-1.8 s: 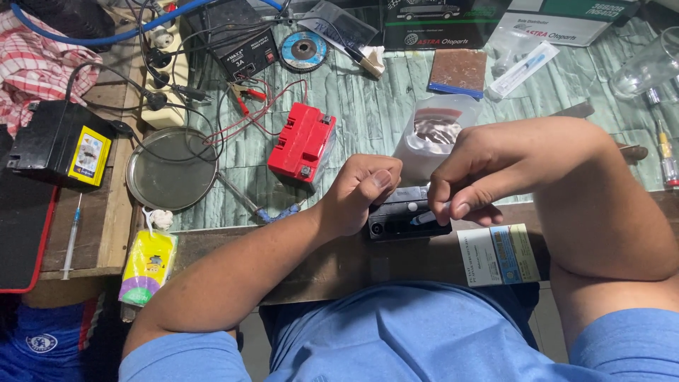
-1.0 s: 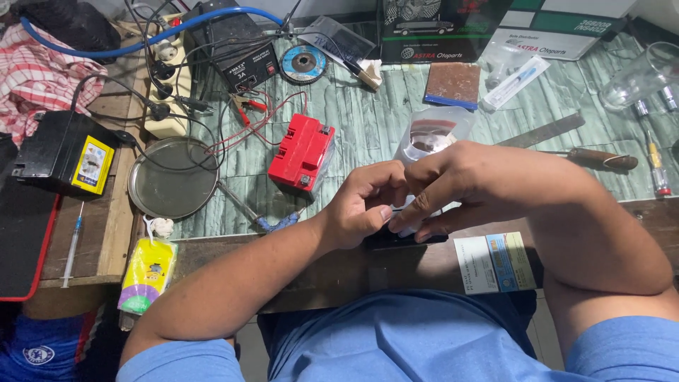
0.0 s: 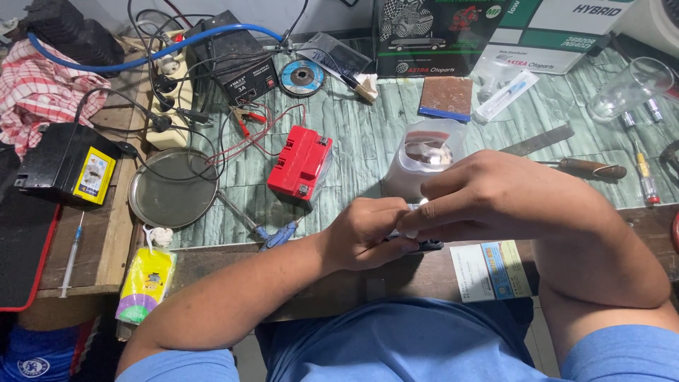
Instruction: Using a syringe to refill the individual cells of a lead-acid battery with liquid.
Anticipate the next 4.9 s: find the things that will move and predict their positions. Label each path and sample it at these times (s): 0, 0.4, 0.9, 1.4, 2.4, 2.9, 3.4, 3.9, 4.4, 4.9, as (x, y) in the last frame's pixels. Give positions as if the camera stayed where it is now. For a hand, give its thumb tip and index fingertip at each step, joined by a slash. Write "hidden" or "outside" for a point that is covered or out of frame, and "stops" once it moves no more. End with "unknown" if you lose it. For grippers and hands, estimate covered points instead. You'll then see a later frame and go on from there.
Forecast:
clear syringe with blue needle hub: (412, 221) (411, 220) (412, 219) (411, 218) (413, 218) (412, 218) (411, 228) (412, 232) (464, 217) (524, 105)
left hand: (412, 242)/(411, 236) (412, 239)/(416, 233) (413, 236)/(422, 230) (414, 233)/(417, 231) (414, 235)/(422, 230) (413, 235)/(423, 229) (415, 239)/(415, 230) (376, 206)/(415, 188) (362, 206)/(399, 175) (361, 206)/(388, 178)
right hand: (424, 239)/(401, 229) (425, 230)/(407, 224) (431, 229)/(411, 219) (436, 226)/(413, 213) (444, 227)/(416, 213) (443, 225)/(416, 210) (438, 227)/(412, 216) (426, 250)/(398, 242) (499, 204)/(453, 216) (606, 77)/(548, 63)

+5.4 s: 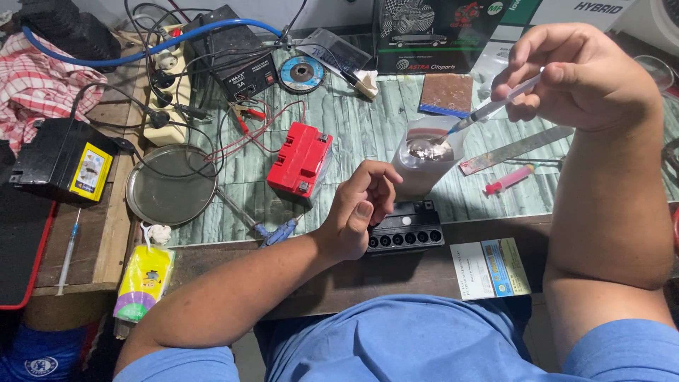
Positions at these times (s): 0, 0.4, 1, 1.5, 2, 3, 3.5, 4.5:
clear syringe with blue needle hub: (492, 106) (490, 109) (489, 109) (490, 111) (492, 104) (506, 106) (497, 143) (465, 199)
left hand: (369, 203)/(398, 186) (372, 203)/(399, 187) (374, 203)/(399, 187) (375, 204)/(401, 189) (375, 205)/(401, 193) (381, 205)/(402, 195) (378, 197)/(400, 194) (382, 195)/(400, 200)
right hand: (546, 76)/(518, 69) (533, 85)/(514, 69) (525, 93)/(515, 76) (524, 88)/(516, 74) (528, 90)/(516, 72) (539, 125)/(532, 90) (529, 157)/(521, 137) (493, 200)/(483, 177)

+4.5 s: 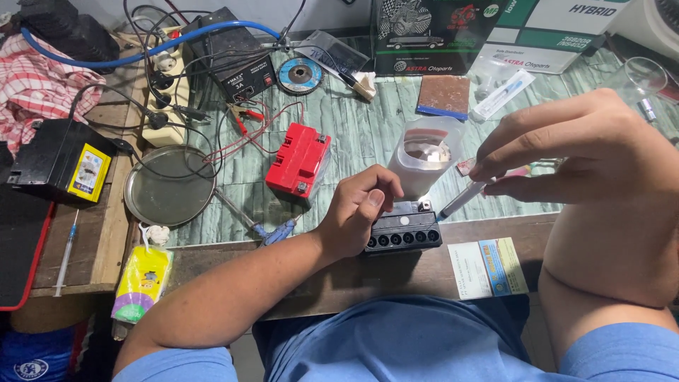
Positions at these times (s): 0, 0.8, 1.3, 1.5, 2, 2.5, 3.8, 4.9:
clear syringe with blue needle hub: (463, 197) (423, 212) (412, 214) (408, 219) (405, 225) (396, 230) stops
left hand: (381, 194)/(399, 199) (377, 189)/(397, 200) (376, 190)/(396, 200) (377, 188)/(397, 200) (378, 190)/(397, 202) (384, 194)/(396, 209) (391, 203)/(396, 215) (392, 203)/(397, 215)
right hand: (490, 198)/(480, 175) (449, 210)/(435, 198) (430, 213)/(420, 205) (429, 220)/(411, 213) (421, 224)/(405, 219) (407, 236)/(392, 229) (406, 230)/(391, 223) (409, 229)/(392, 220)

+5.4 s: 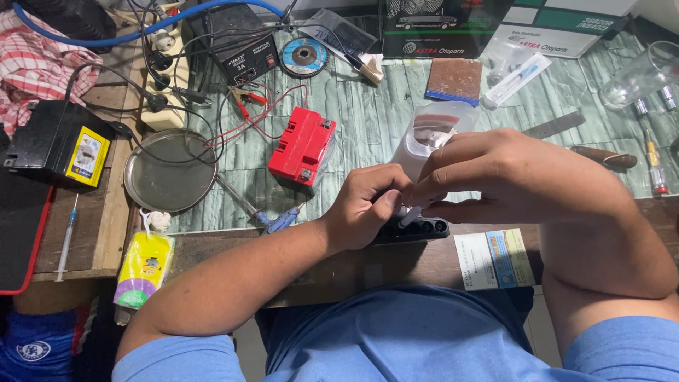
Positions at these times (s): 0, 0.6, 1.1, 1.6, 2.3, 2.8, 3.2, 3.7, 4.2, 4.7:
clear syringe with blue needle hub: (411, 215) (407, 225) (407, 220) (413, 220) (418, 219) (420, 218) (421, 216) (421, 211) stops
left hand: (398, 194)/(404, 205) (400, 195)/(408, 206) (404, 213)/(413, 206) (422, 231)/(405, 223) (423, 233)/(421, 219) (424, 234)/(425, 218) (422, 232)/(424, 221) (423, 230)/(430, 216) (423, 230)/(412, 222) (424, 229)/(424, 220)
right hand: (430, 217)/(405, 203) (431, 226)/(404, 224) (429, 231)/(409, 227) (427, 230)/(409, 223) (431, 227)/(415, 218) (431, 226)/(421, 217) (433, 220)/(422, 212) (440, 221)/(431, 211) (441, 219)/(429, 206) (448, 215)/(424, 203)

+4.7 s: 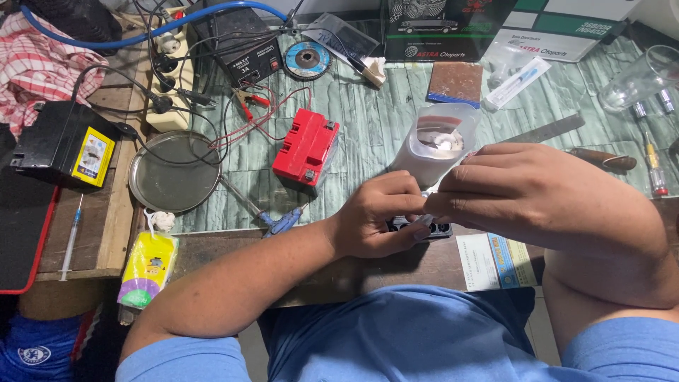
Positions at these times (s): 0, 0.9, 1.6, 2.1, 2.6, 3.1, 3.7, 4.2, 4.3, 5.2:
clear syringe with blue needle hub: (428, 209) (429, 211) (420, 219) (411, 221) (397, 216) (501, 107) (490, 98) (475, 119) stops
left hand: (427, 229)/(426, 220) (426, 228)/(433, 216) (425, 226)/(415, 219) (425, 227)/(412, 221) (391, 231)/(403, 193) (373, 187)/(383, 176) (383, 190)/(391, 185) (385, 189)/(394, 187) (385, 190)/(394, 188) (387, 191)/(399, 194)
right hand: (450, 215)/(427, 203) (453, 216)/(429, 201) (436, 224)/(420, 218) (430, 229)/(411, 225) (431, 227)/(410, 223) (513, 109)/(533, 65) (528, 99)/(530, 87) (525, 110)/(505, 110) (531, 105)/(511, 113) (498, 120)/(486, 111)

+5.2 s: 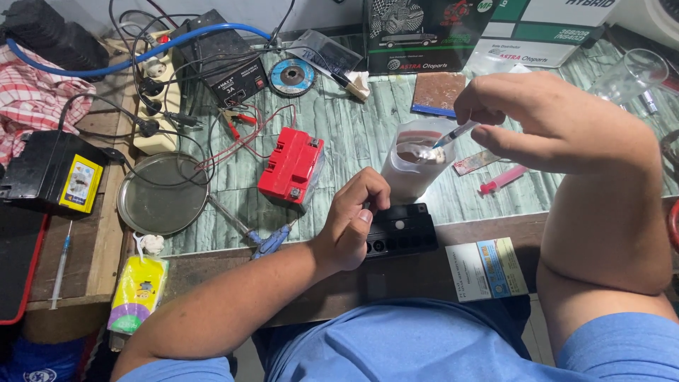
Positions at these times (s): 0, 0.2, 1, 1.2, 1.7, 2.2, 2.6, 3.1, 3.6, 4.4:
clear syringe with blue needle hub: (456, 133) (455, 130) (452, 132) (455, 133) (470, 121) (503, 151) (427, 232) (419, 235) (414, 231) (404, 223)
left hand: (369, 210)/(382, 211) (371, 210)/(384, 211) (369, 212)/(384, 211) (370, 211)/(384, 211) (371, 210)/(386, 213) (367, 205)/(382, 207) (335, 209)/(376, 202) (358, 203)/(379, 207) (364, 203)/(382, 209) (366, 204)/(384, 209)
right hand: (475, 136)/(465, 124) (470, 118)/(469, 110) (463, 85)/(468, 105) (475, 87)/(470, 106) (495, 86)/(497, 106) (545, 127)/(552, 152) (455, 258)/(461, 248) (435, 253)/(441, 242) (436, 264)/(411, 256) (417, 233)/(392, 222)

